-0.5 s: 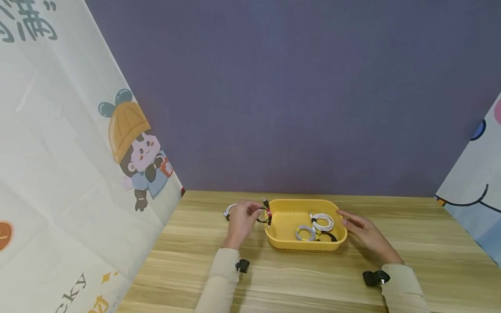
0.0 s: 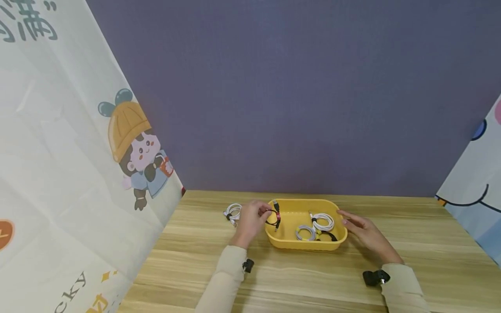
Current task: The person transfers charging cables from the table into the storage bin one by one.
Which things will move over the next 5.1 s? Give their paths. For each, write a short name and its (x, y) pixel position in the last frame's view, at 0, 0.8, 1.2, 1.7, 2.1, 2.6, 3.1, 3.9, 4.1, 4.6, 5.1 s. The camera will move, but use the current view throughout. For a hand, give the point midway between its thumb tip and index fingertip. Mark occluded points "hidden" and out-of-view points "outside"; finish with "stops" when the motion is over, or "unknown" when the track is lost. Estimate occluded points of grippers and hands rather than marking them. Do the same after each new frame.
coiled black cable with red tie: (273, 217) (281, 223) (285, 227) (285, 234) stops
left hand: (274, 212) (284, 218) (288, 221) (286, 230) (286, 232) (286, 233) (288, 229) (273, 216) (266, 216) (253, 214) (240, 215)

